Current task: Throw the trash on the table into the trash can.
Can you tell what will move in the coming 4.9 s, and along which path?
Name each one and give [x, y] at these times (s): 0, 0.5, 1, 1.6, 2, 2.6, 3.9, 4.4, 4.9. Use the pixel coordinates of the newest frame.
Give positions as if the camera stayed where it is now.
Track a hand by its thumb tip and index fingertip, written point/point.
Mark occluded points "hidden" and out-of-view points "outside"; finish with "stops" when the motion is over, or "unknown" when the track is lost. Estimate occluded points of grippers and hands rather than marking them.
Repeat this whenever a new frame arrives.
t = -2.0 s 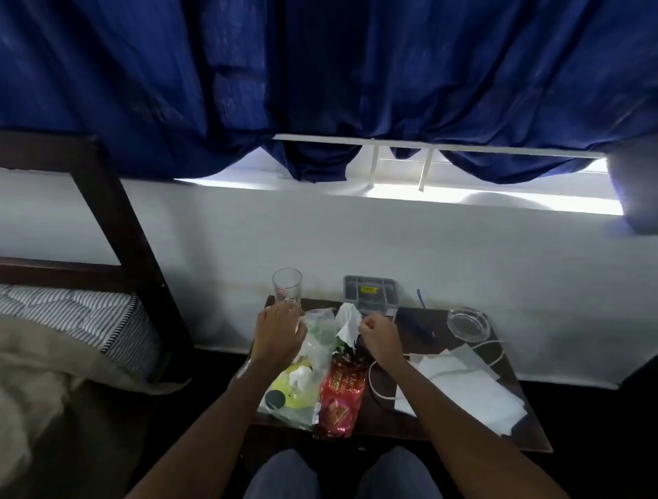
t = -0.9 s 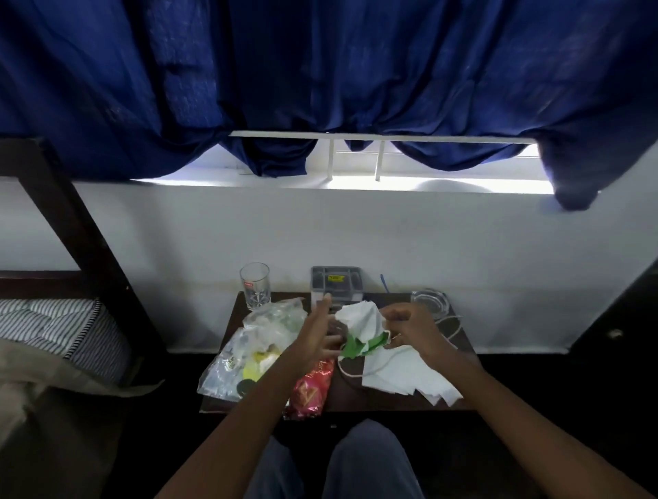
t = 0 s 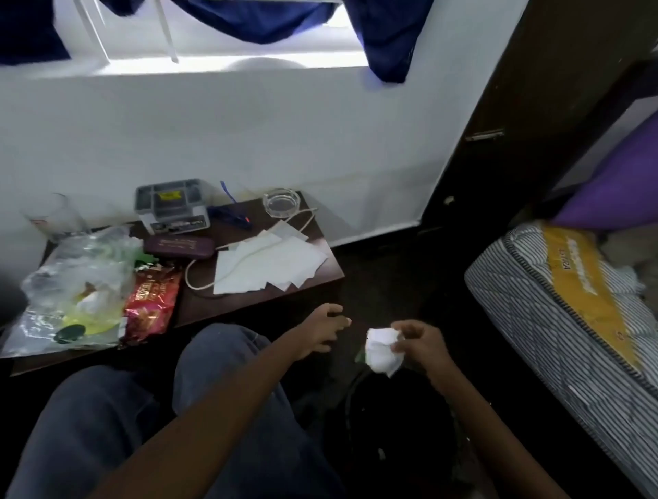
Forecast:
white tissue with green scrap: [381, 351] [386, 451] stops
crumpled white tissue wad: [93, 302] [93, 302] [93, 302] [93, 302] [93, 302] [88, 295] [318, 316] [360, 424] [360, 424]
left hand: [350, 320]/[344, 310] [349, 329]/[352, 333] [304, 284]/[310, 286] [92, 282]/[101, 269] [43, 291]/[41, 276] [86, 307]/[93, 309] [222, 291]/[230, 287] [244, 294]/[255, 292] [154, 318]/[147, 317]
right hand: [392, 352]/[390, 329] [399, 409]/[405, 392] [335, 317]/[330, 308] [174, 291]/[165, 288] [156, 292]/[144, 294] [162, 296]/[151, 299] [332, 309]/[322, 309] [394, 382]/[381, 381] [268, 309]/[263, 313]

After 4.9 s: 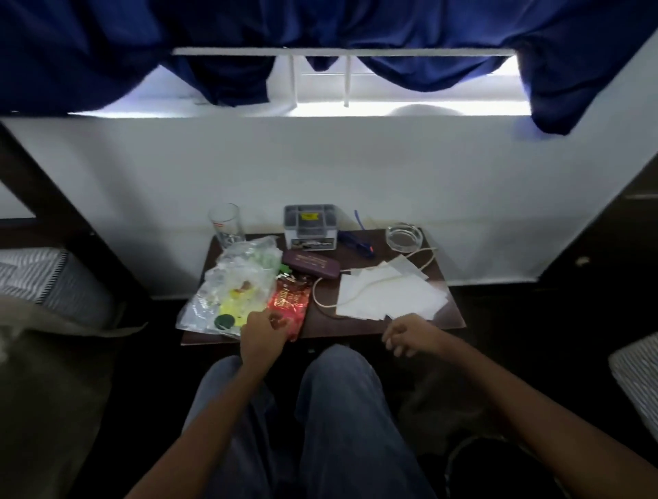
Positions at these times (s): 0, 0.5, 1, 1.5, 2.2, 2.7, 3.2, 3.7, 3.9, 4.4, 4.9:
red snack wrapper: [290, 303] [292, 307] [310, 297] [340, 303] [441, 336] [516, 442] outside outside stops
left hand: [292, 324]/[285, 322] [279, 339]/[285, 335] [299, 330]/[300, 316] [332, 323]/[314, 281] [431, 334]/[441, 334] [508, 438]/[524, 459] [473, 413]/[472, 418] [451, 367]/[452, 372] [401, 322]/[409, 325] [244, 286]/[256, 283] [190, 294]/[201, 291]
right hand: [393, 342]/[386, 345] [337, 320]/[328, 322] [329, 307]/[332, 270] [350, 312]/[343, 298] [463, 358]/[456, 337] [516, 453]/[510, 436] outside/[514, 492] [483, 414]/[484, 413] [437, 366]/[437, 366] [312, 297]/[307, 299] [270, 287]/[261, 278]

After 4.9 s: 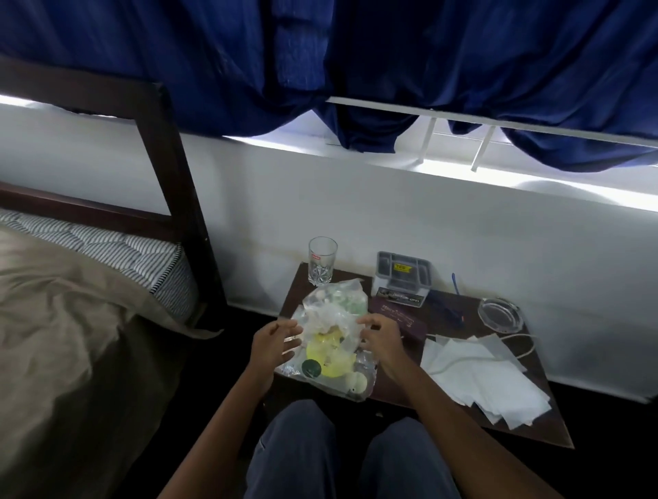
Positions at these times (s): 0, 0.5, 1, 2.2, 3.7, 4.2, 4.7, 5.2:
thin clear plastic bag: [333, 311] [339, 315] [363, 305] [422, 361] outside outside hidden hidden
left hand: [288, 326]/[298, 326] [306, 331]/[313, 325] [342, 291]/[312, 252] [408, 335]/[435, 347] outside [564, 462]/[572, 470] [401, 362]/[413, 366] [329, 344]/[336, 341]
right hand: [361, 337]/[355, 326] [351, 344]/[358, 327] [402, 325]/[398, 315] [417, 384]/[413, 323] outside outside [448, 401]/[441, 398] [369, 349]/[360, 346]

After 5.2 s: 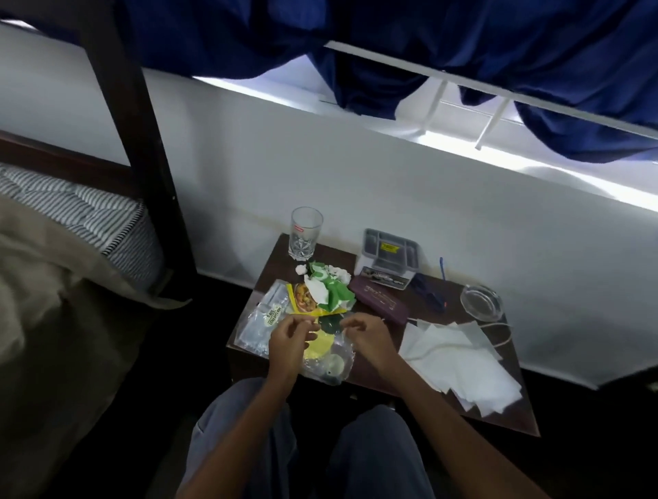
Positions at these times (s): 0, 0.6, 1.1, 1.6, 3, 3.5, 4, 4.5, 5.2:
bunch of green and white wrappers and tissue: [329, 287] [326, 282] [317, 322] [300, 322] [304, 322] [297, 324] [315, 319] [442, 373] outside
left hand: [307, 325]/[315, 323] [296, 299]/[306, 295] [306, 290]/[323, 289] [288, 297]/[301, 315] [305, 298]/[313, 308] [301, 300]/[304, 310] [305, 302]/[324, 306] [422, 349]/[447, 352] outside
right hand: [349, 332]/[340, 328] [331, 300]/[333, 289] [339, 323]/[324, 317] [332, 276]/[326, 270] [320, 320]/[299, 314] [330, 300]/[328, 288] [343, 303]/[336, 297] [435, 371]/[432, 357] outside

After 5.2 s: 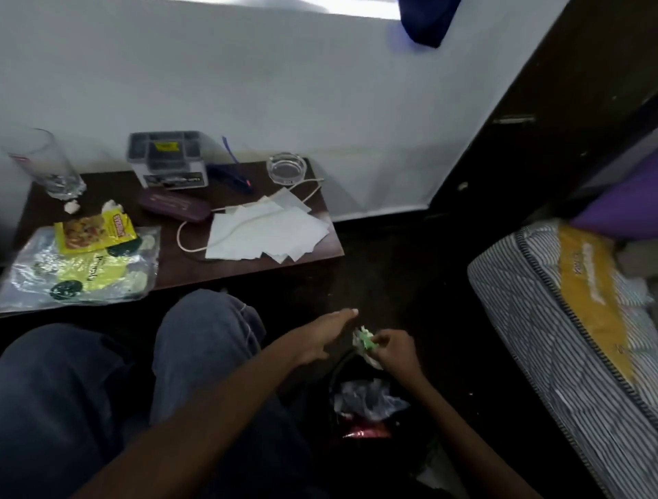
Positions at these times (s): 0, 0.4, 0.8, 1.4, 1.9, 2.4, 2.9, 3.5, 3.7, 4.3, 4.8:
bunch of green and white wrappers and tissue: [366, 345] [373, 412] [352, 423] stops
small white tissue scrap: [111, 207] [111, 207] [111, 207] [111, 207] [113, 207] [127, 208] [79, 227] [73, 228] [85, 226] [234, 254] [384, 377]
tiny white tissue ball: [71, 207] [71, 207] [71, 207] [71, 207] [71, 207] [71, 207] [71, 207] [74, 204] [54, 212] [224, 253] [383, 379]
left hand: [355, 310]/[358, 319] [350, 316]/[357, 322] [312, 277]/[319, 280] [80, 234]/[92, 226] [58, 231]/[62, 221] [53, 228]/[57, 219] [49, 220]/[59, 218] [49, 228]/[46, 221] [58, 226]/[62, 216] [193, 241]/[217, 252] [320, 301]/[336, 312]
right hand: [363, 348]/[367, 350] [388, 399]/[380, 391] [363, 329]/[357, 325] [199, 250]/[190, 252] [106, 192]/[99, 196] [117, 197]/[113, 203] [61, 216]/[49, 219] [73, 200]/[72, 204] [54, 205]/[46, 206] [226, 253]/[219, 248] [387, 384]/[386, 385]

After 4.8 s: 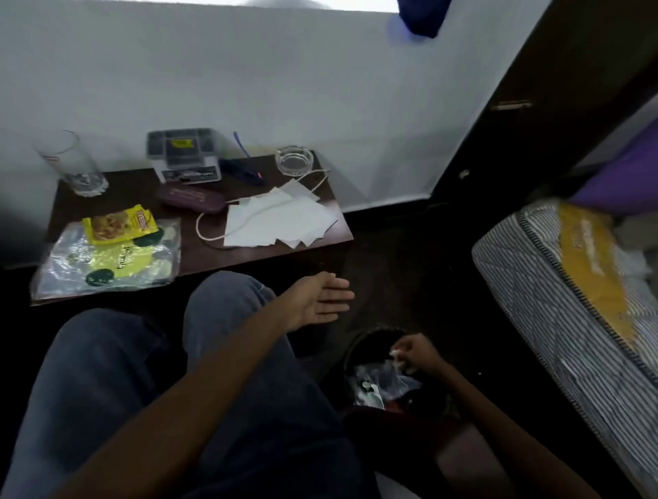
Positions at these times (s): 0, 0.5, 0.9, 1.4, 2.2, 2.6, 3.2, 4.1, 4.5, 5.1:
yellow spice packet: [119, 225] [119, 225] [119, 225] [119, 225] [115, 223] [84, 230] [133, 232] [399, 343] [393, 368] [380, 364]
left hand: [335, 277]/[351, 287] [324, 265]/[337, 268] [233, 227]/[246, 225] [95, 258]/[105, 248] [85, 250]/[92, 242] [77, 228]/[91, 226] [131, 240]/[127, 229] [350, 294]/[360, 301] [330, 309]/[341, 312] [325, 299]/[337, 301]
right hand: [400, 358]/[398, 359] [393, 340]/[386, 340] [332, 279]/[325, 280] [186, 233]/[179, 237] [133, 249]/[129, 245] [92, 226]/[101, 234] [138, 244]/[117, 206] [408, 348]/[412, 358] [388, 380]/[396, 369] [388, 347]/[386, 351]

